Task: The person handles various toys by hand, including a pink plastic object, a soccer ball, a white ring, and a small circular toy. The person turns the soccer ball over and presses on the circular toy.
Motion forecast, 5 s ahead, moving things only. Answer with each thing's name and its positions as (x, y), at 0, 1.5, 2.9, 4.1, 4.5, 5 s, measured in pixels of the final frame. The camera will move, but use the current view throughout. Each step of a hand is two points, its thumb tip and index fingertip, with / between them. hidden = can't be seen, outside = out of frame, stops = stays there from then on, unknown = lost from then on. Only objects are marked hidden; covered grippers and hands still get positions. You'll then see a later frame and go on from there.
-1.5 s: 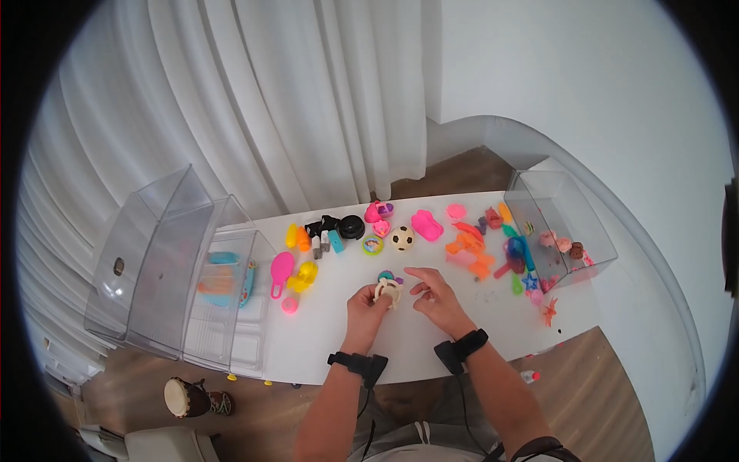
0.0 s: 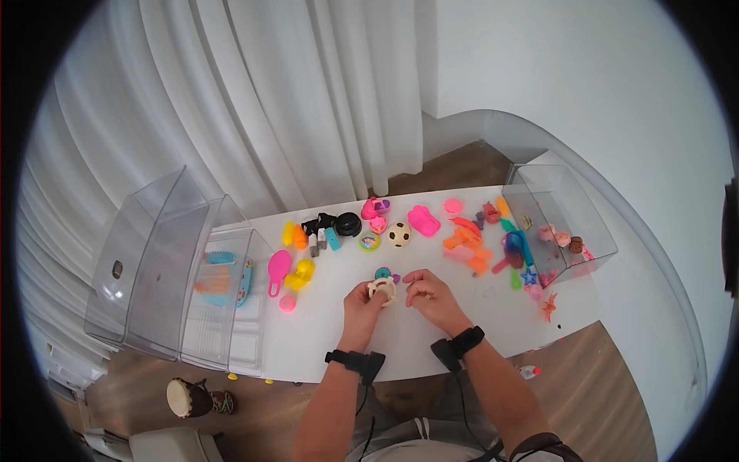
right hand: (417, 300)/(406, 288) (418, 302)/(404, 289) (420, 299)/(403, 282) (411, 297)/(402, 285) (404, 290)/(404, 289) (413, 295)/(407, 289)

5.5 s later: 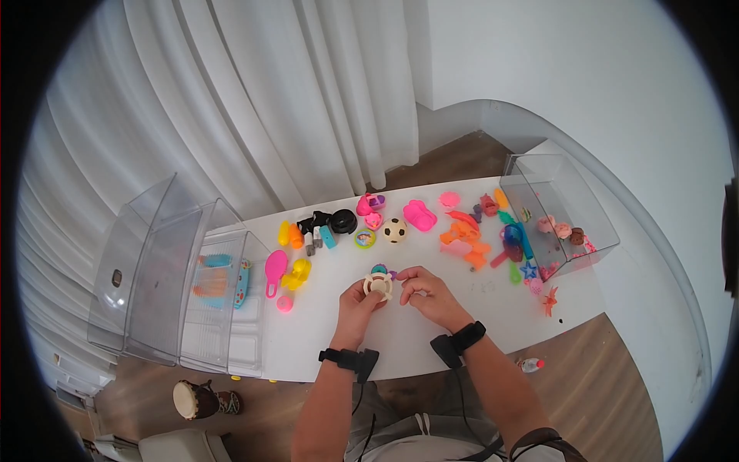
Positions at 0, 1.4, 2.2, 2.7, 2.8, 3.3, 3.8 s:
right hand: (416, 301)/(397, 282) (417, 297)/(402, 290) (415, 299)/(398, 291) (417, 295)/(403, 288) (417, 296)/(400, 287) (415, 295)/(401, 286) (416, 300)/(393, 266)

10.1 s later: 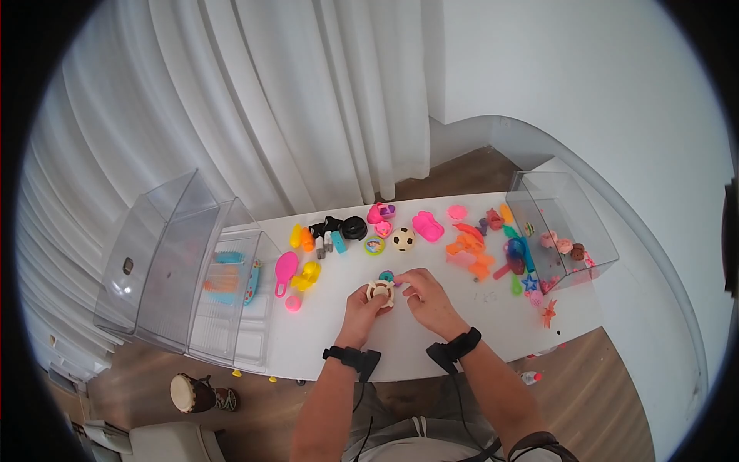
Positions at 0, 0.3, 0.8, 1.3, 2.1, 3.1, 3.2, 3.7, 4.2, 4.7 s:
cream multi-ring spinner toy: (380, 293) (378, 293) (378, 298) (379, 296) (373, 288) (342, 315) (346, 306) (360, 296) stops
teal and purple circular toy: (389, 277) (389, 277) (389, 277) (389, 277) (389, 277) (389, 277) (389, 277) (391, 278) (372, 288) (366, 293)
left hand: (385, 294)/(388, 287) (384, 294)/(387, 286) (384, 295)/(387, 288) (385, 295)/(388, 288) (375, 290)/(378, 290) (331, 299)/(353, 302) (332, 289)/(359, 291) (343, 288)/(365, 279) (340, 281)/(368, 274) (357, 287)/(374, 279)
right hand: (415, 295)/(401, 289) (415, 295)/(403, 290) (414, 299)/(401, 289) (410, 303)/(390, 284) (417, 297)/(410, 290) (408, 298)/(405, 294) (406, 298)/(406, 287) (394, 286)/(401, 277) (381, 287)/(383, 288) (376, 290)/(382, 289)

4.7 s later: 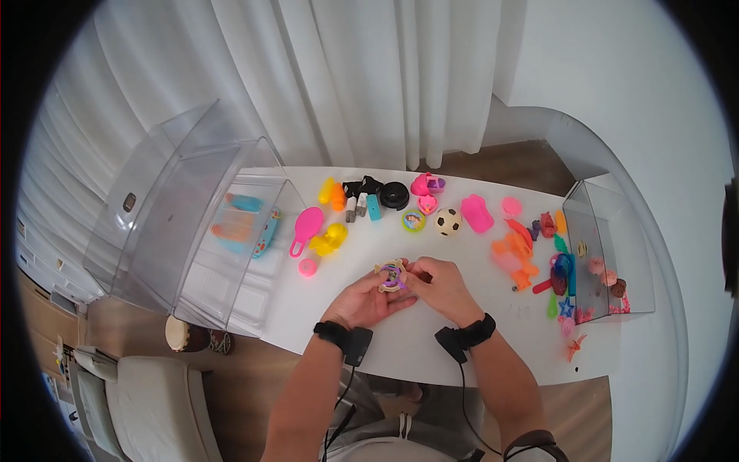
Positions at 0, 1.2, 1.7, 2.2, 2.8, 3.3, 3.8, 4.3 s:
left hand: (385, 269)/(406, 262) (375, 261)/(407, 264) (377, 269)/(409, 266) (373, 259)/(394, 265) (377, 263)/(404, 270) (378, 263)/(406, 268) (376, 260)/(409, 265) (384, 270)/(409, 267)
right hand: (405, 276)/(411, 276) (399, 296)/(401, 258) (398, 294)/(408, 257) (393, 297)/(409, 263) (386, 301)/(399, 268) (397, 302)/(396, 262) stops

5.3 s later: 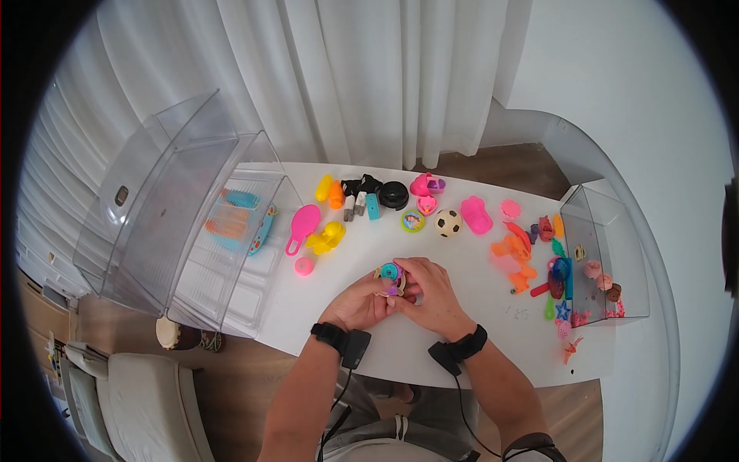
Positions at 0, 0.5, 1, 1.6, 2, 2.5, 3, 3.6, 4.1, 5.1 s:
cream multi-ring spinner toy: (389, 281) (388, 281) (389, 279) (396, 283) (394, 283) (396, 281) (388, 280) (372, 252) (367, 265) (352, 262)
teal and purple circular toy: (390, 277) (389, 276) (407, 268) (410, 277) (402, 282) (418, 263) (424, 264) (426, 267) (425, 266) (420, 266)
left hand: (392, 281)/(408, 267) (372, 258)/(411, 265) (372, 258)/(409, 261) (384, 265)/(410, 261) (383, 264)/(412, 266) (380, 262)/(406, 264) (376, 264)/(395, 268) (367, 242)/(365, 248) (375, 283)/(351, 255) (345, 273)/(338, 274)
right hand: (394, 301)/(397, 262) (396, 299)/(397, 263) (411, 289)/(417, 256) (410, 296)/(423, 264) (400, 304)/(408, 266) (411, 284)/(424, 258) (431, 268)/(435, 267) stops

